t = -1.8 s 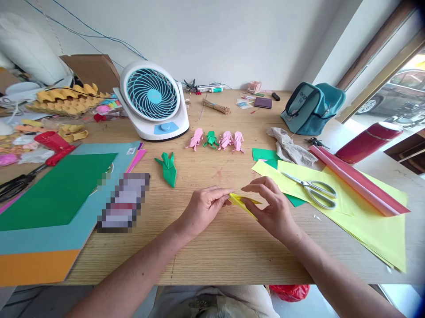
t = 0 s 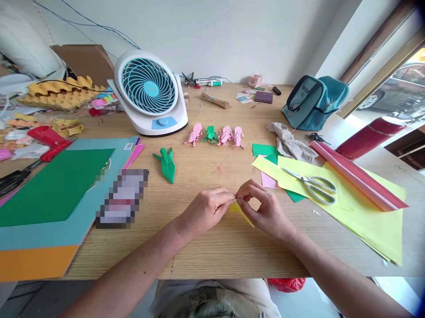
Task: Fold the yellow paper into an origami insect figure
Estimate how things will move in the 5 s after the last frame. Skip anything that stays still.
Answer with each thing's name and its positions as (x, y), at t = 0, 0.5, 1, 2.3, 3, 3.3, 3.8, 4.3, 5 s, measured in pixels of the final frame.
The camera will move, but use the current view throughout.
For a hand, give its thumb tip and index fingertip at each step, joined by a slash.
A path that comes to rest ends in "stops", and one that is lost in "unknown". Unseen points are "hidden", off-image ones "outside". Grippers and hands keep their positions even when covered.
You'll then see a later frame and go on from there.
folded yellow origami paper: (239, 209) (239, 210) (237, 208) (233, 198) (234, 196) (229, 196) (229, 191) (231, 184) (232, 189)
left hand: (230, 200)/(238, 207) (231, 201)/(236, 210) (229, 199)/(231, 208) (227, 190)/(224, 196) (231, 193)/(224, 197) (229, 193)/(223, 195) (228, 190)/(220, 193) (232, 193)/(224, 193) (230, 193)/(221, 198)
right hand: (240, 201)/(238, 203) (240, 201)/(241, 205) (238, 201)/(239, 204) (237, 202)/(236, 193) (242, 191)/(247, 198) (239, 195)/(243, 201) (236, 199)/(242, 205) (235, 196)/(240, 205) (236, 198)/(235, 198)

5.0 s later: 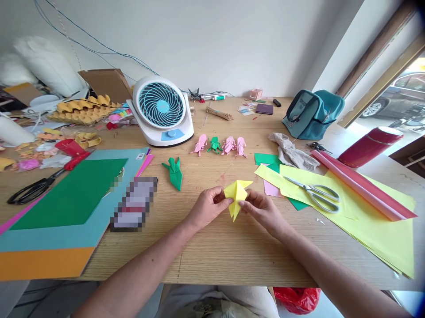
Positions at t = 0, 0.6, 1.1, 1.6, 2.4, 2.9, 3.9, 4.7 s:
folded yellow origami paper: (236, 196) (238, 199) (243, 207) (246, 203) (243, 198) (240, 197) (239, 198) (242, 200)
left hand: (234, 200)/(226, 205) (230, 204)/(228, 205) (235, 205)/(234, 203) (235, 198)/(235, 195) (230, 197)/(231, 187) (232, 194)/(230, 189) (237, 203)/(236, 198) (229, 204)/(238, 198)
right hand: (240, 204)/(240, 205) (245, 196)/(242, 203) (248, 195)/(238, 198) (251, 192)/(250, 198) (252, 191)/(246, 194) (245, 198)/(247, 188) (248, 197)/(241, 193) (246, 192)/(249, 193)

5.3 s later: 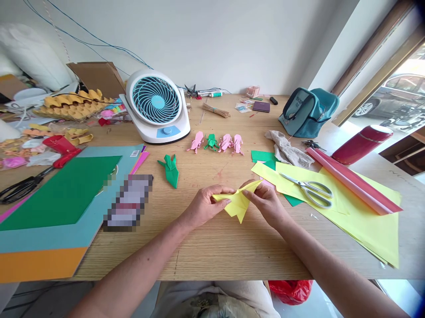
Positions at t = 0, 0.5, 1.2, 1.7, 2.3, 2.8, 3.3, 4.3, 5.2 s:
folded yellow origami paper: (238, 202) (241, 208) (240, 205) (235, 212) (237, 217) (238, 220) (236, 223) (237, 225) (229, 194)
left hand: (231, 201)/(236, 192) (231, 209)/(243, 196) (234, 202)/(238, 202) (238, 203)/(236, 198) (241, 206)/(244, 208) (240, 209)/(246, 209) (239, 212)/(248, 210) (241, 214)/(246, 213) (228, 190)/(224, 182)
right hand: (242, 192)/(242, 194) (247, 194)/(247, 194) (247, 189)/(247, 191) (241, 197)/(240, 200) (239, 200)/(244, 201) (241, 198)/(246, 201) (240, 200)/(242, 199) (240, 198)/(243, 201) (245, 188)/(240, 179)

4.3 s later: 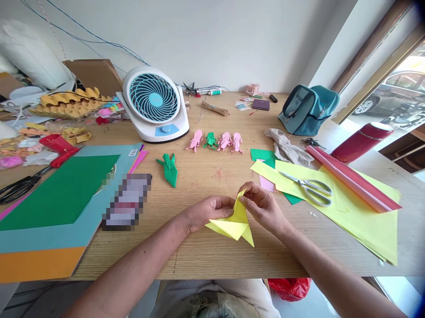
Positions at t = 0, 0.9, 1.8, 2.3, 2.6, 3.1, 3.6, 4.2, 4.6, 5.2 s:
folded yellow origami paper: (236, 223) (228, 192) (236, 184) (235, 182) (239, 180) (241, 180) (246, 177) stops
left hand: (239, 213)/(245, 212) (227, 188)/(223, 180) (218, 195)/(228, 194) (224, 194)/(224, 193) (223, 191)/(223, 191) (223, 191)/(224, 192) (221, 188)/(220, 189) (218, 187)/(222, 177) (217, 188)/(227, 179) (219, 187)/(222, 179)
right hand: (239, 197)/(242, 200) (244, 187)/(239, 177) (242, 193)/(239, 183) (243, 192)/(241, 193) (245, 191)/(243, 191) (246, 192)/(235, 189) (249, 190)/(241, 185) (249, 191)/(242, 183) stops

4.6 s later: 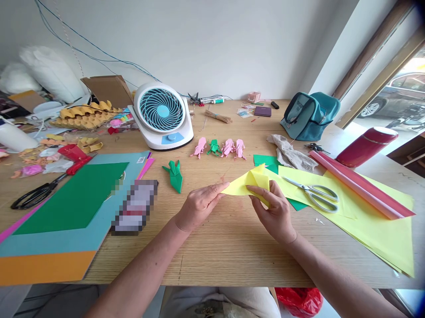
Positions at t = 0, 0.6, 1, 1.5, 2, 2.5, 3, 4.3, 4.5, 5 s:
folded yellow origami paper: (251, 182) (252, 182) (252, 182) (251, 182) (249, 183) (246, 184) (240, 188) (208, 180) (228, 199) (231, 211)
left hand: (221, 194)/(230, 185) (223, 192)/(226, 185) (224, 191)/(225, 189) (223, 192)/(221, 192) (220, 191)/(225, 182) (225, 193)/(225, 187) (229, 194)/(229, 185) (205, 175)/(205, 174) (218, 186)/(218, 183) (230, 195)/(228, 194)
right hand: (253, 196)/(246, 188) (254, 196)/(247, 189) (254, 197)/(247, 188) (253, 197)/(246, 189) (251, 197)/(245, 189) (248, 199)/(242, 193) (242, 206)/(235, 197) (244, 196)/(239, 181) (248, 192)/(244, 181) (236, 203)/(235, 205)

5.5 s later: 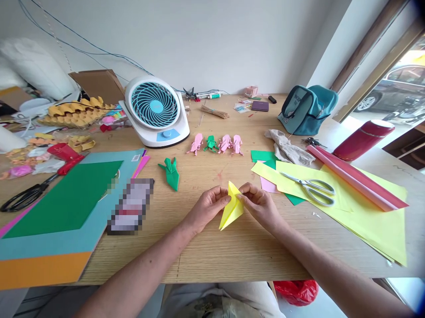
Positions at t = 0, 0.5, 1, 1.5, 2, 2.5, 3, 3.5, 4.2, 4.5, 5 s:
folded yellow origami paper: (232, 208) (234, 207) (236, 203) (232, 196) (233, 199) (236, 201) (235, 201) (233, 202) (234, 198) stops
left hand: (236, 198)/(234, 199) (235, 196)/(237, 198) (239, 202)/(244, 200) (232, 197)/(237, 198) (235, 197)/(237, 200) (238, 200)/(241, 202) (236, 196)/(240, 199) (239, 198)/(245, 199) (234, 199)/(243, 196) (235, 199)/(246, 196) (239, 202)/(247, 196)
right hand: (238, 195)/(238, 199) (236, 196)/(239, 200) (239, 193)/(237, 194) (237, 197)/(236, 189) (232, 202)/(233, 188) (237, 196)/(236, 190) (242, 199)/(234, 192) (238, 205)/(234, 202) (239, 206)/(228, 196) (240, 205)/(228, 196) (241, 199)/(236, 187)

